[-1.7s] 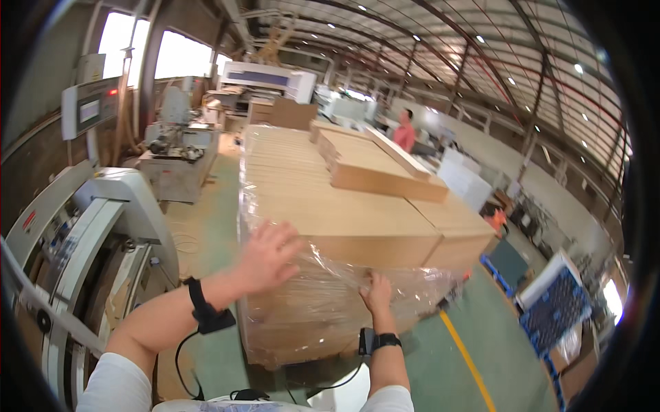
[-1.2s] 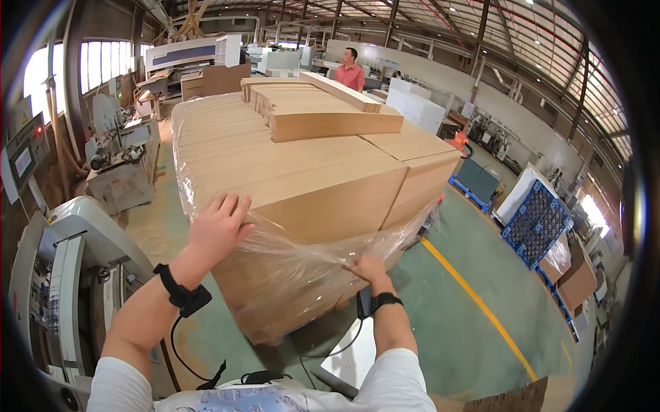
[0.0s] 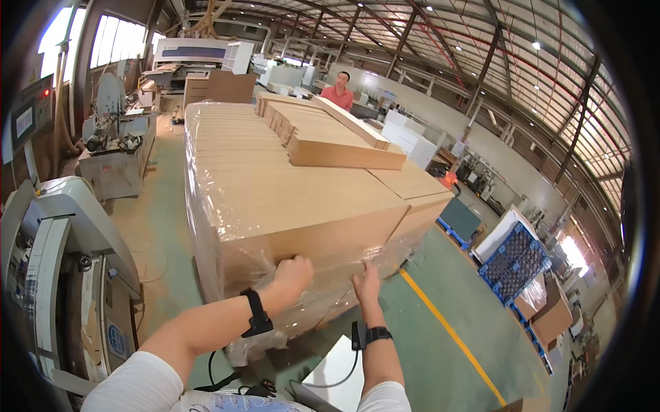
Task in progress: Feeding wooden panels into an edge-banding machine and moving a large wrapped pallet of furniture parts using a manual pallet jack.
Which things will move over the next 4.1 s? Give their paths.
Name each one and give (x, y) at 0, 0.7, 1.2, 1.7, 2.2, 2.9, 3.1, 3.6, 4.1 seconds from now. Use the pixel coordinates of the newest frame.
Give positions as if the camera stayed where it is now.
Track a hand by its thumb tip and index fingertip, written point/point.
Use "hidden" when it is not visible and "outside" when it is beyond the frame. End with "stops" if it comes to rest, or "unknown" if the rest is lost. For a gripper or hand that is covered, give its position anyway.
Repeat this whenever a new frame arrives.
clear plastic stretch wrap: (294, 294) (300, 312) (282, 309) (275, 318) (270, 337) (249, 339) (213, 326) (226, 340) (234, 339)
left hand: (301, 273)/(303, 261) (294, 303)/(290, 299) (304, 312)/(302, 307) (299, 327)/(298, 324) (291, 348)/(291, 347) (266, 368)/(270, 367) (264, 366)/(271, 361) (261, 368)/(267, 367) (254, 371)/(255, 370)
right hand: (353, 275)/(360, 264) (365, 292)/(370, 300) (343, 372)/(343, 387) (339, 316)/(345, 294) (339, 331)/(344, 333) (320, 332)/(318, 322) (325, 319)/(322, 312) (332, 342)/(334, 342) (295, 366)/(299, 362)

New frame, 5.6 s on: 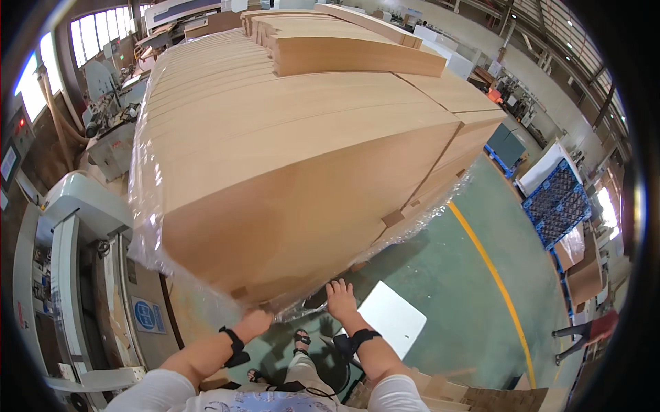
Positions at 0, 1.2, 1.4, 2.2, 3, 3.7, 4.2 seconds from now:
clear plastic stretch wrap: (227, 304) (173, 244) (129, 238) (133, 204) (112, 150) (141, 99) (149, 82)
left hand: (267, 321)/(265, 320) (163, 341)/(159, 337) (122, 321)/(119, 318) (119, 283)/(110, 288) (128, 181)/(121, 176) (156, 74)/(154, 64) (174, 56)/(178, 58)
right hand: (326, 307)/(328, 286) (225, 381)/(238, 381) (172, 386)/(170, 372) (241, 295)/(237, 289) (230, 266)/(237, 260) (201, 199)/(208, 197) (201, 182)/(210, 184)

